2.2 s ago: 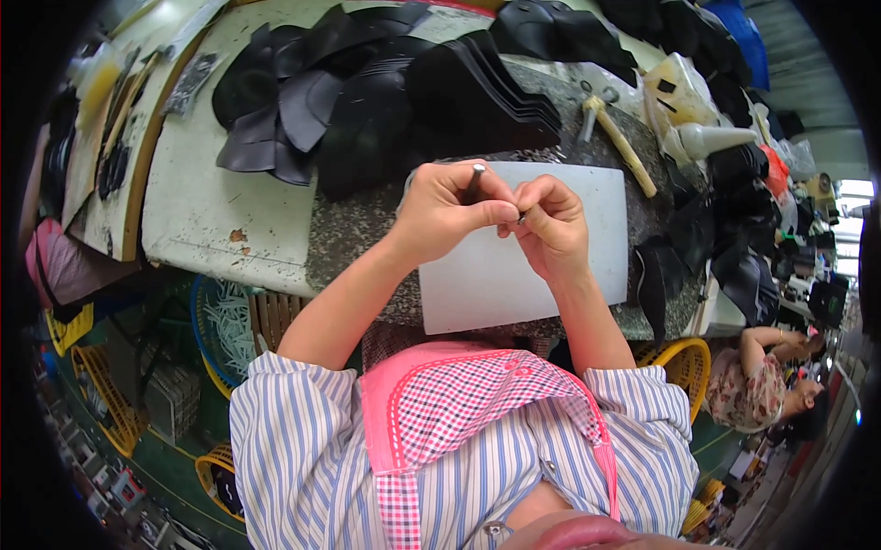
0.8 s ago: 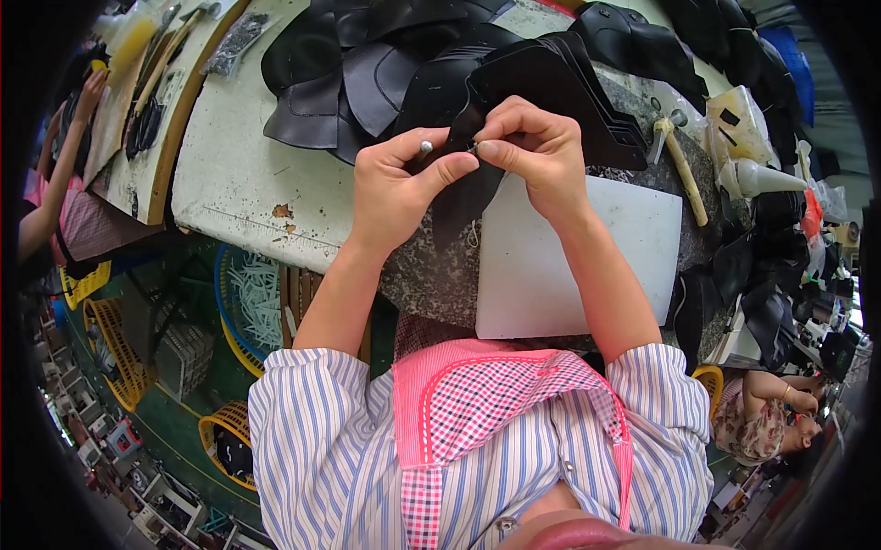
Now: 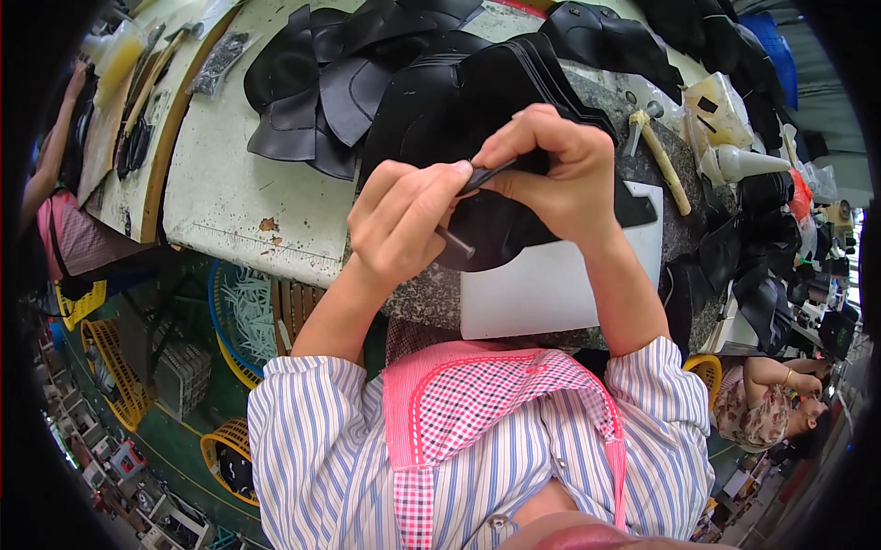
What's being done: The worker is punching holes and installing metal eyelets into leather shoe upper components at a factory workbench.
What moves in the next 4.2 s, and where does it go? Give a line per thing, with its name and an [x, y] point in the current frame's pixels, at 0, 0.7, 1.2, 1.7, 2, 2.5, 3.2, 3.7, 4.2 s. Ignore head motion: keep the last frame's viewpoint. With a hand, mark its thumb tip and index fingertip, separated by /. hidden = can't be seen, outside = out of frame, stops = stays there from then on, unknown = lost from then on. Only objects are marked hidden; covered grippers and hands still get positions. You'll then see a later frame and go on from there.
metal punch rod: [453, 241] [470, 229] hidden hidden hidden [549, 190] [536, 189] [536, 214] [523, 185]
black leather shoe piece: [516, 213] [556, 226] [618, 44] [618, 67] stops
stack of black leather pieces: [489, 89] [489, 89] [489, 89] [524, 115] [490, 98] stops
small metal fastener: hidden hidden hidden hidden hidden [591, 198] [582, 206] [575, 245] hidden
left hand: [447, 178]/[462, 163] [516, 183]/[510, 177] [542, 82]/[525, 33] [539, 84]/[526, 61] [587, 157]/[599, 120] [581, 203]/[582, 197] [564, 207]/[563, 195] [564, 256]/[571, 232] [540, 209]/[536, 163]
right hand: [494, 182]/[500, 164] [533, 205]/[562, 186] [626, 21]/[635, 4] [599, 157]/[598, 143] [626, 144]/[627, 132] [593, 205]/[602, 197] [582, 214]/[586, 198] [589, 245]/[587, 238] [631, 179]/[633, 180]

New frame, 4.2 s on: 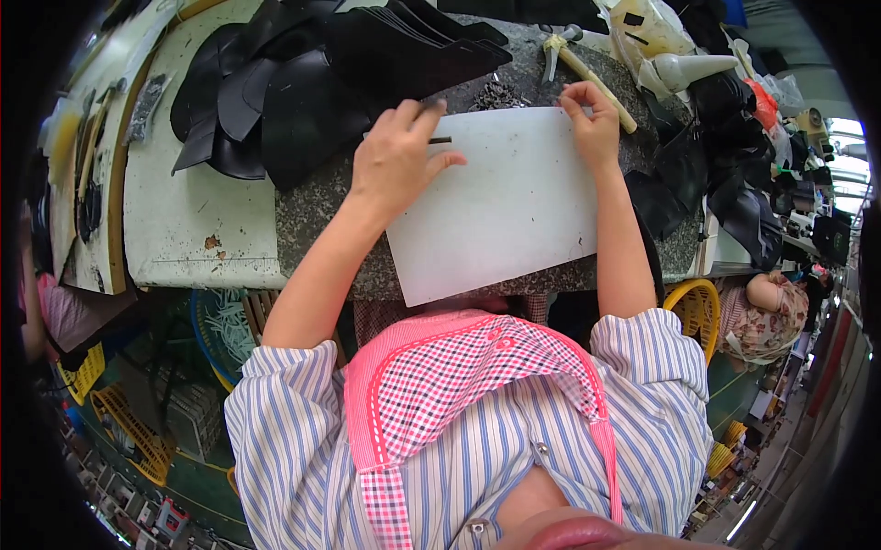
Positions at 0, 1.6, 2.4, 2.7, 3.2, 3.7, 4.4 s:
metal punch rod: [435, 140] [313, 156] [382, 251] [365, 234] [387, 232] [364, 175] hidden
black leather shoe piece: [369, 82] [387, 121] [430, 190] [428, 193] [444, 190] [443, 192] [522, 11]
white cutting board: [493, 203] [489, 226] stops
left hand: [460, 160]/[443, 114] [356, 134]/[376, 136] [393, 177]/[395, 163] [400, 176]/[394, 163] [407, 178]/[407, 166] [430, 164]/[420, 150] [398, 35]/[357, 21]
right hand: [558, 108]/[561, 108] [394, 156]/[400, 138] [427, 194]/[438, 169] [437, 196]/[452, 176] [452, 195]/[463, 174] [451, 161]/[469, 139] [504, 68]/[510, 56]

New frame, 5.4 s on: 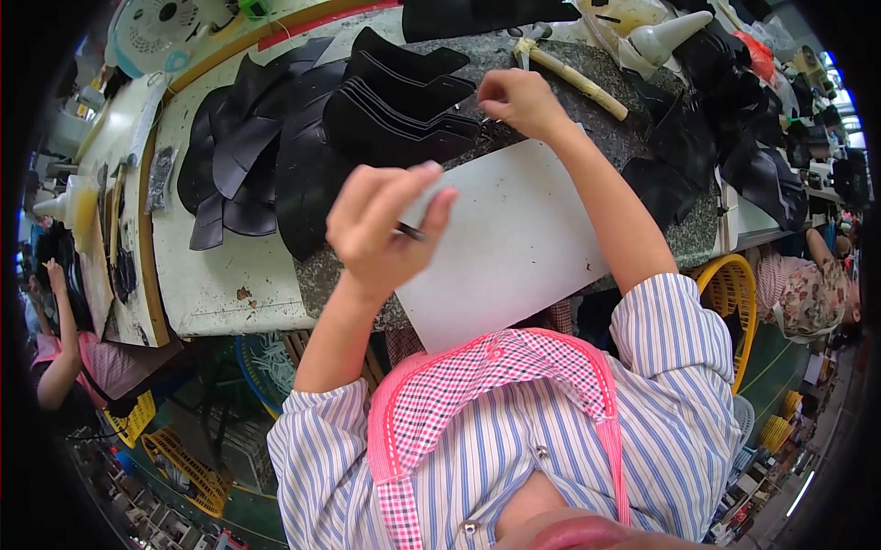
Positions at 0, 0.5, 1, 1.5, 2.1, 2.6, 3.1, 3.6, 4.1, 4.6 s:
metal punch rod: [406, 230] [495, 200] [477, 214] [441, 176] [444, 203] [433, 195] [417, 240] [314, 183] [283, 211] [282, 222]
black leather shoe piece: hidden [361, 163] [361, 163] [361, 163] [361, 163] [361, 163] [361, 163] [361, 163] [343, 163] [331, 167]
small metal fastener: hidden [494, 139] [501, 175] [493, 191] [473, 184] [458, 200] [452, 250] [411, 230] [315, 193] [318, 194]
left hand: [450, 185]/[435, 168] [504, 167]/[498, 150] [501, 187]/[493, 178] [484, 176]/[487, 190] [485, 206]/[467, 160] [463, 217]/[455, 192] [440, 265]/[432, 241] [351, 188]/[318, 156] [310, 199]/[291, 181] [314, 209]/[308, 192]
right hand: [487, 109]/[487, 105] [502, 136]/[503, 123] [510, 181]/[508, 162] [498, 197]/[505, 186] [484, 184]/[473, 165] [469, 205]/[469, 189] [459, 254]/[454, 240] [414, 229]/[408, 212] [321, 192]/[319, 182] [325, 194]/[324, 184]

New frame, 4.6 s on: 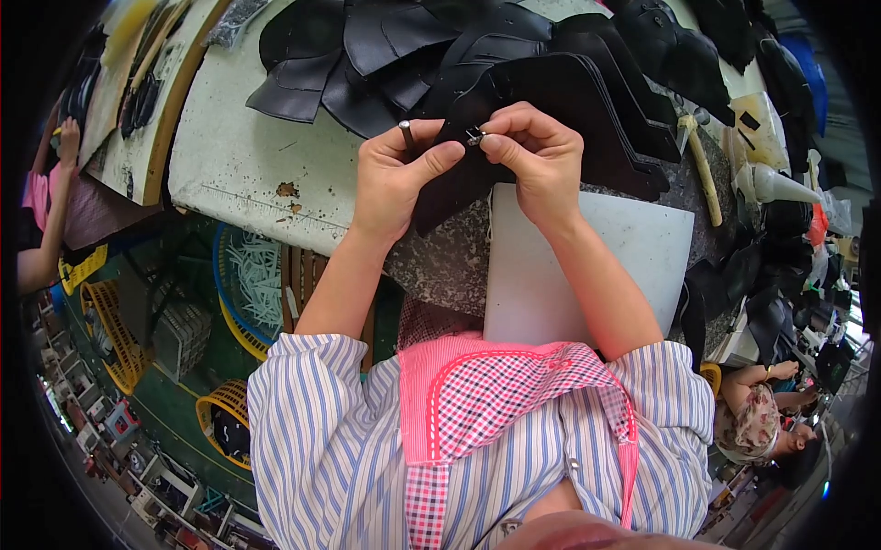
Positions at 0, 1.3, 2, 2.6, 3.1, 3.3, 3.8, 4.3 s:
metal punch rod: [409, 139] [521, 223] [625, 179] [522, 128] [609, 262] [598, 242] [580, 201] [568, 212]
black leather shoe piece: [512, 121] [578, 216] [643, 211] [684, 75] stops
small metal fastener: hidden hidden hidden hidden [656, 214] [652, 228] [611, 219] [605, 238]
left hand: [460, 149]/[459, 126] [557, 169]/[561, 175] [672, 154]/[675, 133] [575, 124]/[574, 112] [635, 230]/[656, 217] [639, 236]/[644, 223] [610, 199]/[608, 217] [603, 249]/[608, 220]
right hand: [483, 142]/[488, 131] [590, 200]/[619, 186] [690, 169]/[725, 166] [616, 121]/[623, 113] [670, 205]/[669, 196] [657, 240]/[659, 227] [615, 226]/[621, 212] [619, 241]/[619, 232]

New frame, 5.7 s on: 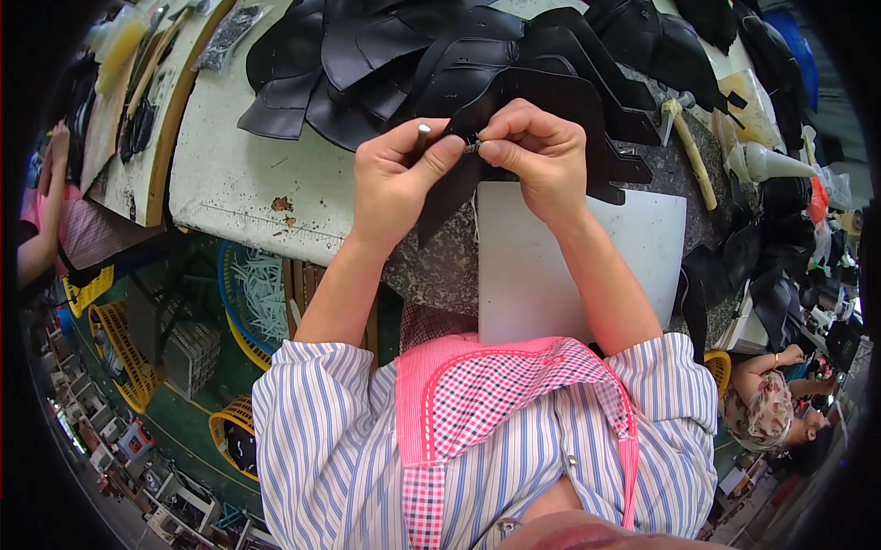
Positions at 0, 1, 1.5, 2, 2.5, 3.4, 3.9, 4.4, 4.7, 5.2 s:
metal punch rod: [418, 143] [515, 170] [564, 188] hidden hidden [557, 193] [566, 213] [568, 200] [550, 202] [489, 175]
black leather shoe piece: [512, 135] [564, 225] [572, 236] [665, 48] [660, 60] stops
stack of black leather pieces: [551, 66] [551, 66] [551, 66] [551, 66] [531, 84] [502, 81] stops
small metal fastener: hidden hidden hidden hidden hidden hidden [606, 223] [583, 232] [563, 229] [516, 191]
left hand: [462, 142]/[460, 130] [547, 190]/[566, 175] [594, 209]/[585, 188] [613, 124]/[612, 61] [566, 83]/[553, 48] [600, 183]/[606, 146] [596, 228]/[598, 220] [590, 224]/[593, 214] [568, 231]/[576, 216] [507, 182]/[515, 177]
right hand: [483, 150]/[488, 138] [586, 191]/[612, 175] [616, 213]/[641, 202] [692, 52]/[709, 32] [614, 141]/[620, 131] [622, 149]/[622, 144] [610, 230]/[616, 219] [590, 245]/[597, 234] [562, 235]/[572, 228] [523, 202]/[528, 190]

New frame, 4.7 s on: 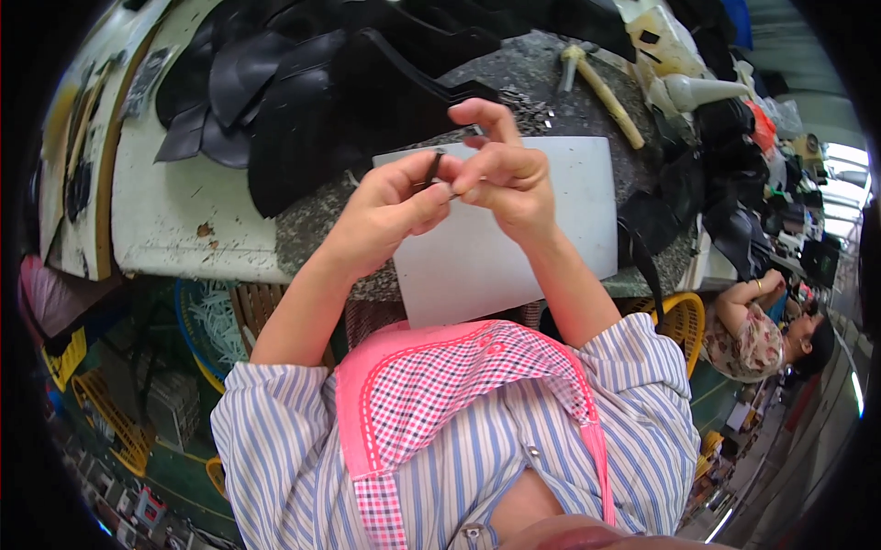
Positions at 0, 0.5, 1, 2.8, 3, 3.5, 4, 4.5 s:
metal punch rod: [432, 169] [366, 159] [271, 138] [339, 205] [333, 218] [354, 124] [361, 38] [327, 106]
black leather shoe piece: [351, 117] [351, 117] [345, 131] [356, 183] [364, 185] [457, 132] [549, 12] [572, 24]
small metal fastener: [453, 194] [395, 167] [318, 132] hidden hidden hidden hidden hidden
left hand: [454, 193]/[467, 178] [384, 160]/[393, 154] [303, 139]/[271, 111] [328, 157]/[322, 150] [358, 153]/[341, 160] [423, 103]/[411, 94] [398, 23]/[382, 3] [367, 86]/[361, 77]
right hand: [454, 200]/[462, 190] [405, 176]/[407, 163] [324, 132]/[324, 122] [366, 146]/[367, 126] [393, 166]/[396, 142] [439, 117]/[469, 87] outside [475, 131]/[479, 119]

